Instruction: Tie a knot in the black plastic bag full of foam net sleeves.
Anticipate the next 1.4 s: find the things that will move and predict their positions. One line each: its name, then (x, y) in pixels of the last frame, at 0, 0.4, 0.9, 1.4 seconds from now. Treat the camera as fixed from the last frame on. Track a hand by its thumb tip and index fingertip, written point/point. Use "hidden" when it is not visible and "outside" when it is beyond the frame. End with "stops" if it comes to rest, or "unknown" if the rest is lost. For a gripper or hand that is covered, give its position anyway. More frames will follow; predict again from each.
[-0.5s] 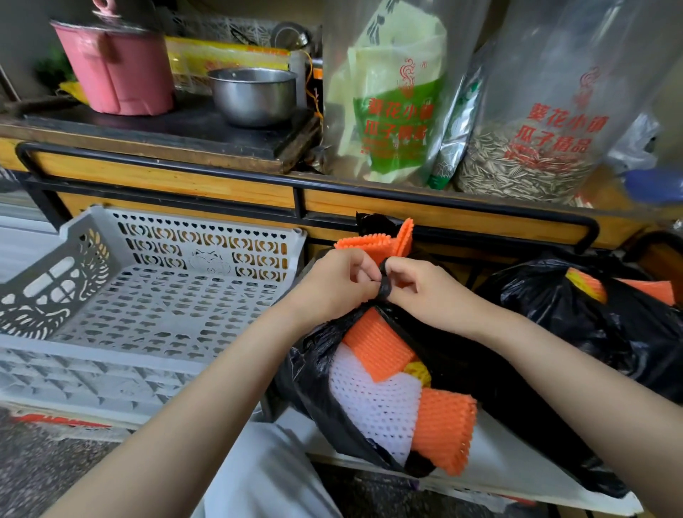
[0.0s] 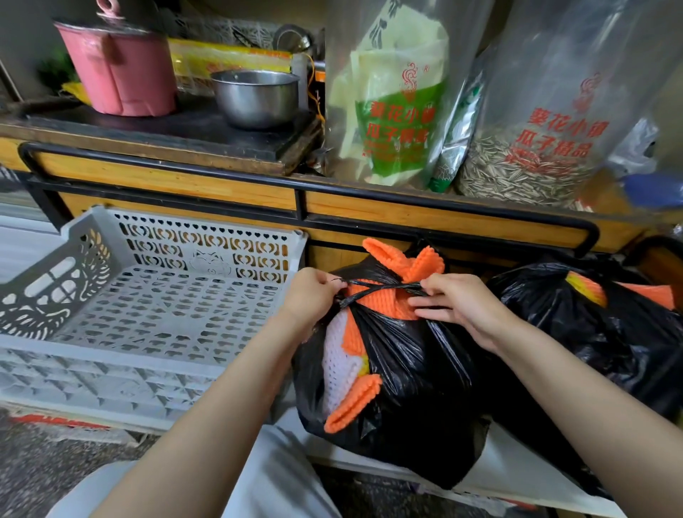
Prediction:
black plastic bag of foam net sleeves: (393, 368) (390, 353) (395, 358) (392, 360)
left hand: (340, 280)/(345, 291) (339, 276)/(351, 278) (376, 287)/(379, 293) (355, 267)/(360, 274)
right hand: (421, 282)/(420, 289) (393, 271)/(376, 272) (379, 286)/(368, 288) (389, 278)/(394, 289)

